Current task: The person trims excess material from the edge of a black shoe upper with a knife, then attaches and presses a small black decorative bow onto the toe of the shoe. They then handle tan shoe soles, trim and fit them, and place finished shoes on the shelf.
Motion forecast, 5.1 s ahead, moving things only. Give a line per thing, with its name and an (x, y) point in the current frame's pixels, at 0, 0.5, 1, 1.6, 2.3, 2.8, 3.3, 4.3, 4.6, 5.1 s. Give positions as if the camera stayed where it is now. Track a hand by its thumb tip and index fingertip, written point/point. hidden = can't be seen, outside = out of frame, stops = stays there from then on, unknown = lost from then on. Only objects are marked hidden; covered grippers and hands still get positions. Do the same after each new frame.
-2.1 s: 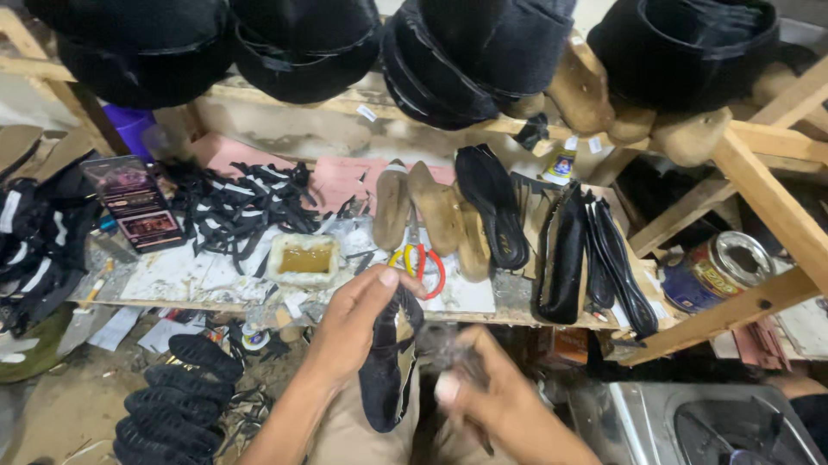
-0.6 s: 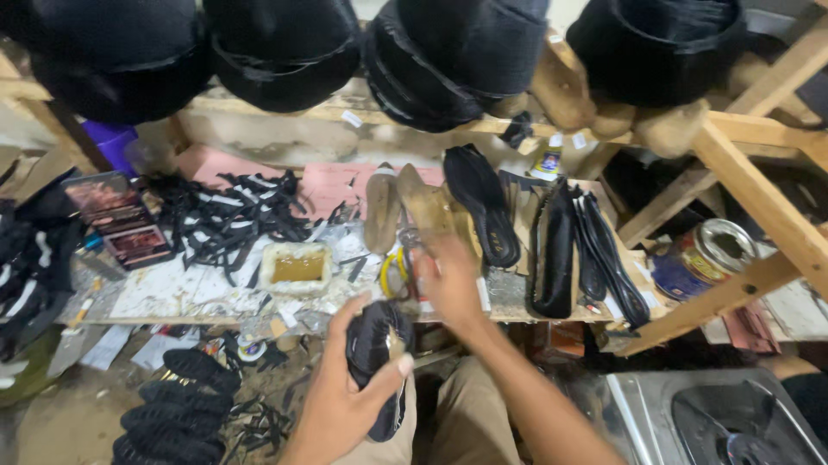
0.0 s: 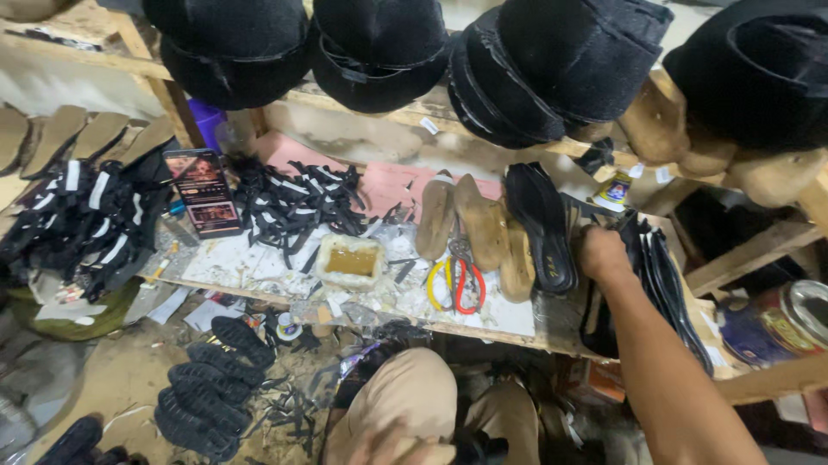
black shoe on a last: (406, 399) (400, 418) (411, 419) (409, 401) (395, 399) (398, 395) (400, 388) (376, 394) (368, 401) (357, 380)
tan cardboard strip: hidden hidden (591, 204) (517, 276) (397, 391) (395, 390) (396, 383) (379, 392) (365, 396) (360, 372)
cobbler's hammer: hidden hidden hidden hidden outside outside outside (577, 464) (444, 432) hidden
left hand: outside/(430, 415) (370, 404)/(346, 366) (382, 403)/(359, 365) (389, 368)/(377, 327) (380, 372)/(366, 335) (385, 365)/(365, 328) (389, 368)/(347, 321) (364, 374)/(305, 337) (328, 370)/(305, 349) (294, 357)/(288, 346)
right hand: (586, 247)/(584, 238) (573, 227)/(578, 227) (585, 213)/(594, 207) outside (423, 421)/(419, 402) (427, 421)/(433, 398) (442, 421)/(445, 387) outside/(472, 436) (429, 458)/(428, 432) outside/(375, 451)

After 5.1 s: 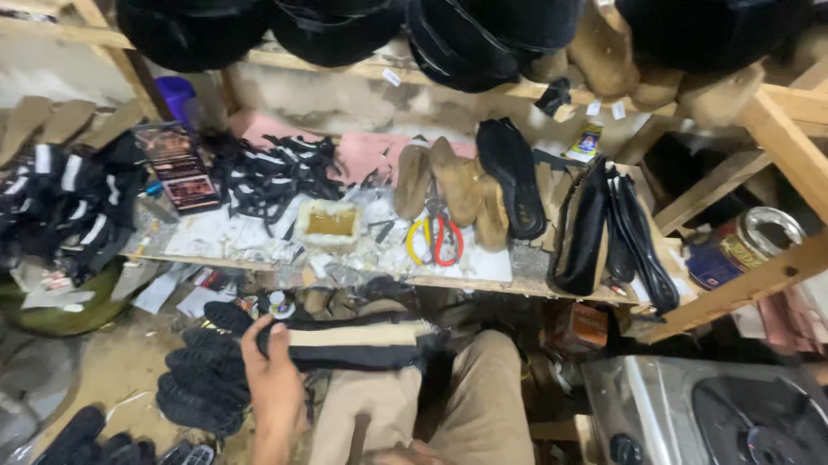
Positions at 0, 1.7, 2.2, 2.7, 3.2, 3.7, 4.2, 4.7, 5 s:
pointed wooden shoe last: hidden hidden hidden hidden hidden hidden hidden (535, 177) (554, 188)
stack of black insoles: (511, 177) (511, 177) (511, 177) (511, 177) (512, 184) (510, 171) (506, 171) (516, 194) (516, 194)
small tan insole with dark edging: hidden hidden hidden (442, 160) (455, 171) (477, 164) stops
left hand: (285, 326)/(279, 317) (426, 350)/(445, 339) (438, 359)/(459, 345) (429, 358)/(460, 348) (437, 362)/(468, 354) (438, 365)/(463, 355) (432, 366)/(459, 355) (435, 355)/(460, 348) (428, 354)/(456, 346)
right hand: (373, 453)/(372, 407) outside (434, 197)/(437, 191) (437, 192)/(462, 172) (438, 230)/(459, 203) (513, 224)/(527, 205) (485, 245)/(486, 216) (521, 188)/(526, 190) (545, 189)/(548, 193)

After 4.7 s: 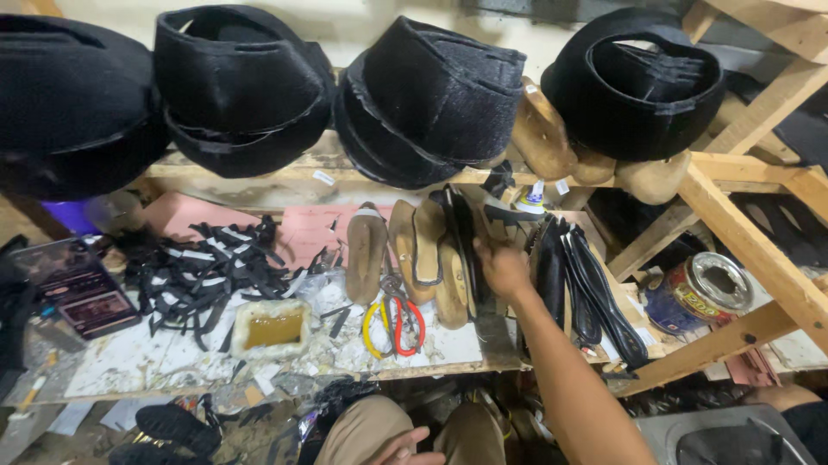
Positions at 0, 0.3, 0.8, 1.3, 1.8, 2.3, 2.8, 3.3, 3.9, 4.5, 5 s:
pointed wooden shoe last: (489, 230) (509, 240) (510, 270) (508, 344) (556, 366) (551, 410) (556, 426) (528, 394) (411, 393) (420, 388) (442, 381)
tan insole with black edging: hidden hidden hidden hidden hidden hidden hidden hidden (590, 263) (498, 297) (406, 330)
stack of black insoles: (462, 248) (462, 248) (462, 248) (462, 248) (462, 248) (462, 248) (474, 244) (478, 265) stops
small tan insole with dark edging: (428, 242) (428, 242) (428, 242) (428, 242) (428, 242) (434, 225) (429, 239) stops
left hand: (410, 440)/(436, 422) (402, 440)/(432, 422) (478, 370)/(485, 353) (484, 343)/(477, 327) (517, 446)/(502, 394) (432, 289)/(439, 246) (475, 294)/(469, 263) (489, 346)/(491, 327) (376, 362)/(404, 356) (387, 364)/(417, 357) (435, 402)/(424, 364)
right hand: (477, 242)/(482, 242) (500, 242)/(504, 244) (558, 297)/(554, 298) (526, 390)/(524, 360) (562, 389)/(558, 366) (558, 431)/(538, 409) (569, 460)/(545, 441) (551, 436)/(538, 410) (600, 307)/(620, 290) (457, 415)/(464, 376) (458, 444)/(477, 401)

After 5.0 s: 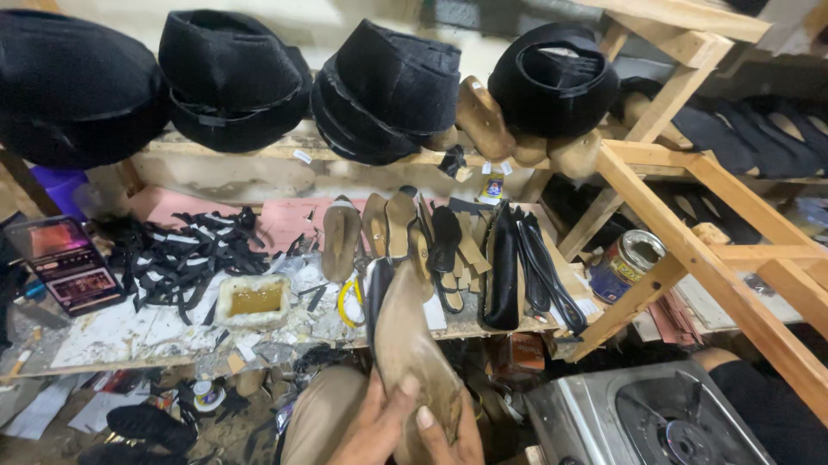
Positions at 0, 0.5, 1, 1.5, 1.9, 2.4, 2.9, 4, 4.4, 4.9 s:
pointed wooden shoe last: (414, 355) (412, 409) (419, 416) (416, 412) (422, 423) (410, 429) (411, 429) (417, 421) (422, 421) (416, 414)
tan insole with black edging: (380, 310) (419, 403) (418, 410) (417, 406) (421, 416) (410, 424) (411, 424) (416, 414) (421, 414) (416, 408)
left hand: (408, 370)/(398, 341) (400, 410)/(409, 374) (363, 437)/(357, 377) (360, 409)/(350, 372) (386, 403)/(371, 385) (387, 412)/(371, 392) (392, 411)/(375, 391) (374, 405)/(358, 386) (378, 402)/(363, 385) (368, 394)/(358, 376)
right hand: (430, 411)/(447, 374) (397, 432)/(428, 371) (403, 439)/(408, 386) (390, 436)/(396, 381) (411, 332)/(409, 315) (356, 316)/(352, 301) (351, 318)/(343, 310) (412, 412)/(413, 412) (404, 421)/(406, 410) (401, 444)/(408, 386)

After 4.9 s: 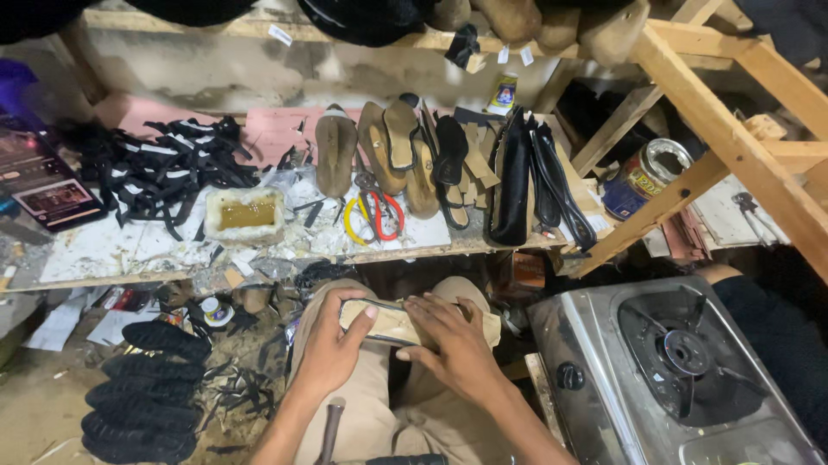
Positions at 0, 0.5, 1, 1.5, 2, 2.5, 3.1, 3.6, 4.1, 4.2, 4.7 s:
cobbler's hammer: (331, 429) (331, 429) (331, 429) (404, 377) (473, 327) (444, 349) (450, 332) (435, 324) (479, 321) (434, 326) (477, 324)
left hand: (371, 311)/(360, 294) (368, 317)/(377, 287) (388, 329)/(388, 293) (392, 334)/(387, 291) (392, 331)/(387, 291) (393, 330)/(388, 292) (393, 318)/(391, 307) (392, 318)/(388, 312) (390, 321)/(379, 310) (389, 322)/(379, 307) (392, 325)/(387, 295)
right hand: (405, 355)/(410, 303) (396, 349)/(409, 294) (398, 364)/(421, 312) (436, 424)/(429, 391) (455, 370)/(465, 326) (436, 375)/(446, 344) (447, 373)/(459, 340) (443, 359)/(457, 324) (454, 361)/(469, 318) (445, 360)/(457, 317) (460, 363)/(475, 317)

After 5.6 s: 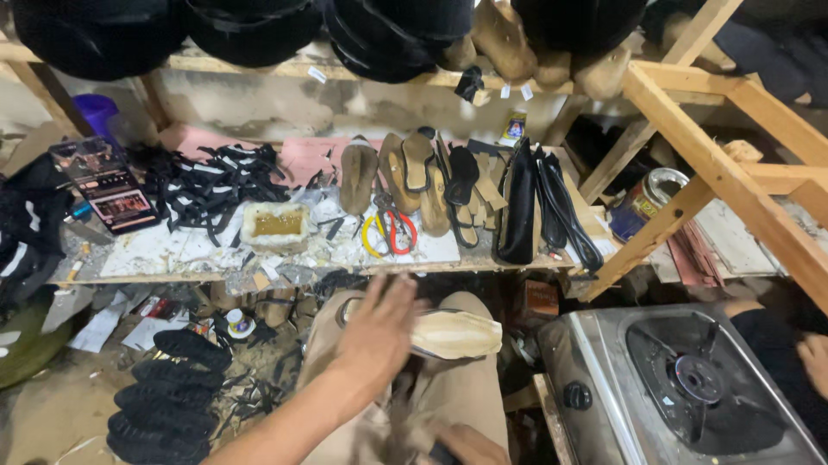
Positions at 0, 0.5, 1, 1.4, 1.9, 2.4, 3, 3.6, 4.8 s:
red-handled pincers: (400, 226) (400, 226) (400, 226) (400, 226) (391, 219) (397, 227) (407, 238) (406, 238) (387, 257)
cobbler's hammer: (442, 452) (349, 452) (349, 452) (349, 452) hidden hidden hidden hidden hidden
pointed wooden shoe last: (424, 336) (416, 322) (365, 330) (372, 350) (360, 355) (363, 354) (382, 350) (370, 350) (368, 347)
left hand: (409, 341)/(434, 296) (411, 289)/(421, 261) (317, 277)/(389, 267) (339, 296)/(368, 273) (347, 324)/(374, 303) (357, 338)/(379, 314) (373, 337)/(395, 319) (360, 335)/(379, 312) (358, 329)/(378, 309)
right hand: (425, 448)/(425, 410) (427, 447)/(436, 392) (395, 429)/(409, 349) (387, 429)/(397, 369) (372, 245)/(375, 233) (403, 241)/(387, 224) (417, 262)/(415, 226) (407, 259)/(406, 243) (386, 225)/(391, 223)

